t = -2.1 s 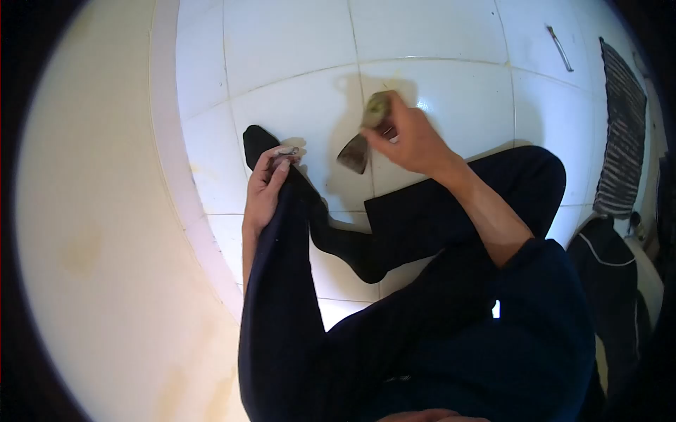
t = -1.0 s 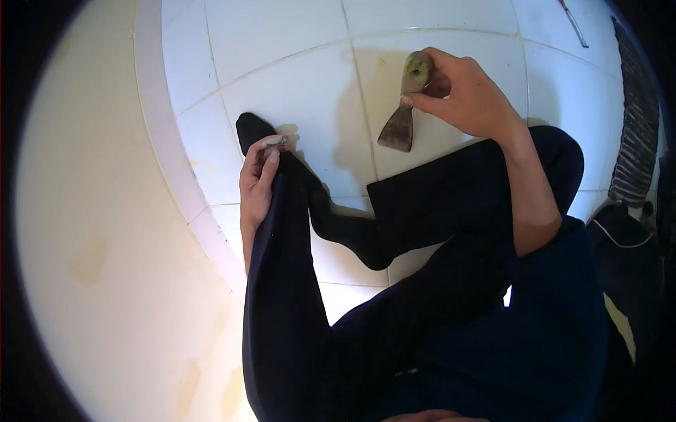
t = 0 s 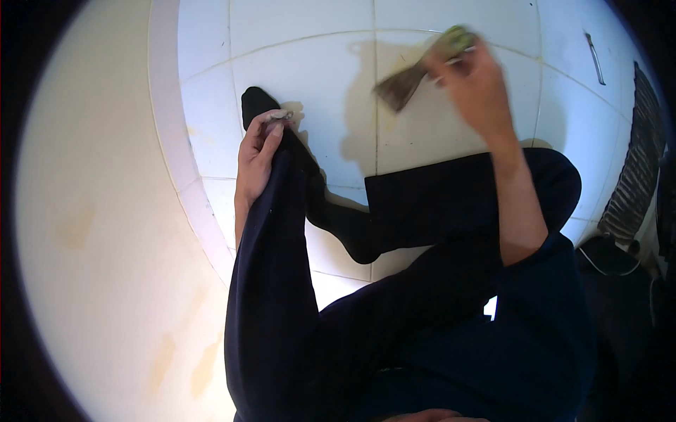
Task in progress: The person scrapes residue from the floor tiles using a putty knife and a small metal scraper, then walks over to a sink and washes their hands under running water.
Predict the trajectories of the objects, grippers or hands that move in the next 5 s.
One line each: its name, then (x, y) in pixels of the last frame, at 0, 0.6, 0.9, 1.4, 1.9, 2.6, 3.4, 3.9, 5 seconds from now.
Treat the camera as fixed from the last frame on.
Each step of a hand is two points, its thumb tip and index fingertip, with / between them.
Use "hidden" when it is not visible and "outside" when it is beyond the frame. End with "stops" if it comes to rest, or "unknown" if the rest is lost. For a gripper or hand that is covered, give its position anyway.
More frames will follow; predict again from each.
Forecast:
putty knife with green handle: (425, 68) (475, 27) (453, 34) (433, 44) (431, 46) (428, 49) (421, 55) (419, 55) (411, 91)
small grey crumpled scrap: (279, 119) (232, 148) (320, 233) (357, 158) hidden hidden hidden hidden (361, 157)
left hand: (280, 127)/(284, 112) (233, 149)/(233, 141) (322, 235)/(308, 225) (389, 169)/(367, 136) (391, 179)/(380, 145) (398, 177)/(399, 144) (393, 168)/(382, 136) (380, 163)/(371, 158) (381, 154)/(370, 138)
right hand: (429, 58)/(446, 49) (488, 23)/(498, 19) (470, 26)/(476, 22) (448, 32)/(458, 28) (444, 35)/(452, 30) (440, 37)/(450, 32) (435, 42)/(445, 38) (433, 40)/(443, 35) (409, 87)/(414, 58)

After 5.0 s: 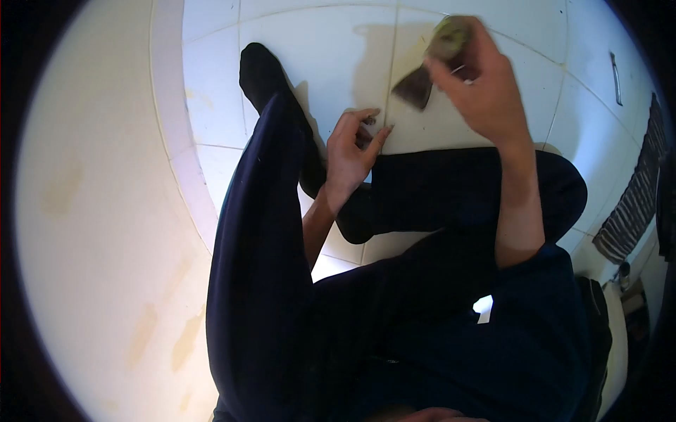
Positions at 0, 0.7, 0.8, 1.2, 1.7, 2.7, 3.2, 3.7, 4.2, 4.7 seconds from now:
putty knife with green handle: (431, 65) (426, 75) (448, 48) (467, 35) (449, 51) (418, 68) (460, 46) (505, 41) (525, 39) (498, 35)
left hand: (386, 131)/(376, 111) (390, 137)/(381, 103) (390, 136)/(379, 102) (390, 137)/(377, 103) (388, 136)/(374, 101) (388, 134)/(372, 96) stops
right hand: (430, 60)/(439, 30) (427, 60)/(440, 37) (451, 39)/(467, 24) (472, 31)/(490, 13) (456, 45)/(471, 31) (425, 59)/(443, 47) (459, 42)/(478, 38) (514, 36)/(529, 35) (536, 35)/(546, 33) (507, 28)/(519, 27)

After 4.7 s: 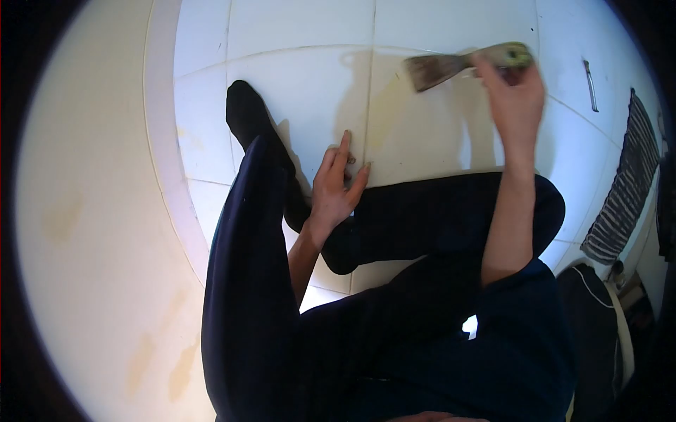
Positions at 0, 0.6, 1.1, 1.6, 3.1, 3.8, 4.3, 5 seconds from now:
putty knife with green handle: (468, 63) (490, 56) (446, 64) (461, 55) (424, 99) (471, 89) (400, 181) (377, 182)
left hand: (365, 170)/(348, 133) (365, 170)/(348, 133) (364, 169)/(347, 134) (363, 169)/(349, 132) (343, 157)/(337, 170) (351, 157)/(341, 165) (347, 163)/(341, 150) (344, 161)/(336, 147)
right hand: (476, 56)/(489, 53) (496, 50)/(507, 48) (455, 56)/(470, 52) (462, 52)/(479, 44) (429, 94)/(437, 76) (452, 74)/(460, 79) (400, 180)/(394, 160) (370, 182)/(363, 166)

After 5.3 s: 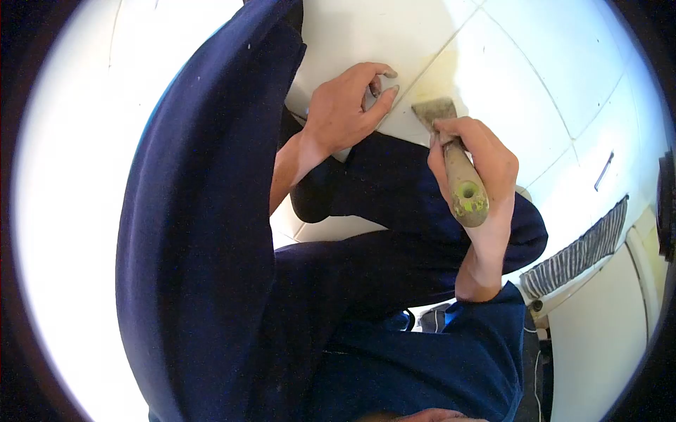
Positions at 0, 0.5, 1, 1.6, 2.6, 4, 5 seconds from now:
putty knife with green handle: (453, 158) (455, 152) (492, 136) (572, 128) (564, 86) (556, 73) (562, 79)
right hand: (437, 152)/(447, 129) (440, 146)/(448, 120) (473, 128)/(479, 117) (565, 114)/(572, 97) (539, 66)/(545, 60) (524, 59)/(529, 48) (532, 65)/(535, 55)

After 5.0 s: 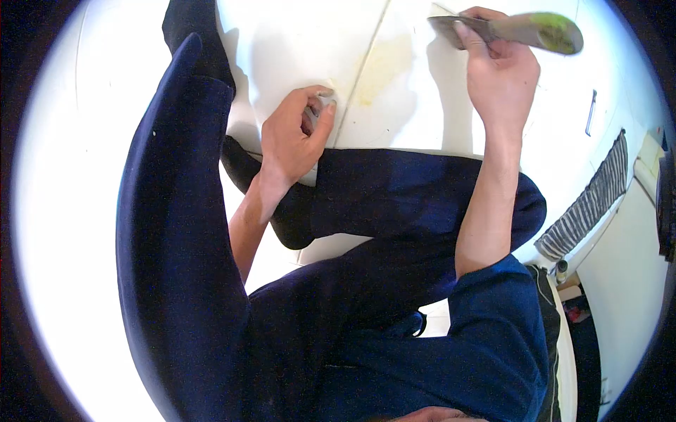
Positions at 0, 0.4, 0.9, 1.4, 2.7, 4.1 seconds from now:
putty knife with green handle: (503, 31) (501, 38) (493, 38) (447, 34) (475, 12) (471, 22)
small grey crumpled scrap: (318, 109) (319, 108) (318, 108) (318, 107) (317, 117) (318, 125)
left hand: (330, 109)/(324, 93) (330, 109)/(325, 91) (331, 108)/(325, 91) (330, 106)/(324, 90) (338, 117)/(327, 93) (334, 131)/(321, 100)
right hand: (464, 28)/(464, 16) (463, 33)/(467, 18) (447, 40)/(451, 26) (417, 45)/(425, 30) (433, 12)/(450, 16) (418, 34)/(441, 36)

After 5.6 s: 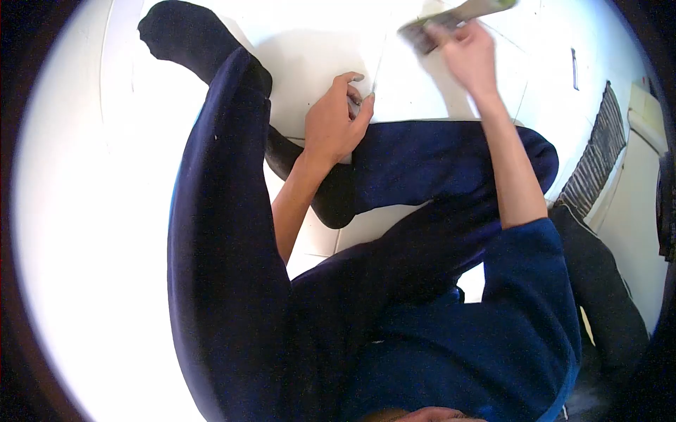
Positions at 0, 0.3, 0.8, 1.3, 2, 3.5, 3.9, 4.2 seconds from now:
putty knife with green handle: (454, 18) (426, 124) (404, 140) (406, 143) (397, 141) (407, 109) (406, 120) (403, 107)
left hand: (371, 100)/(357, 77) (376, 109)/(372, 79) (381, 114)/(386, 96) (376, 111)/(379, 96) (374, 101)/(380, 89) (389, 70)/(391, 65) (383, 79)/(388, 72) (376, 73)/(383, 59)
right hand: (430, 28)/(446, 33) (416, 121)/(415, 103) (402, 132)/(399, 120) (402, 126)/(396, 116) (398, 117)/(393, 102) (405, 89)/(405, 80) (403, 96)/(400, 80) (406, 85)/(398, 68)

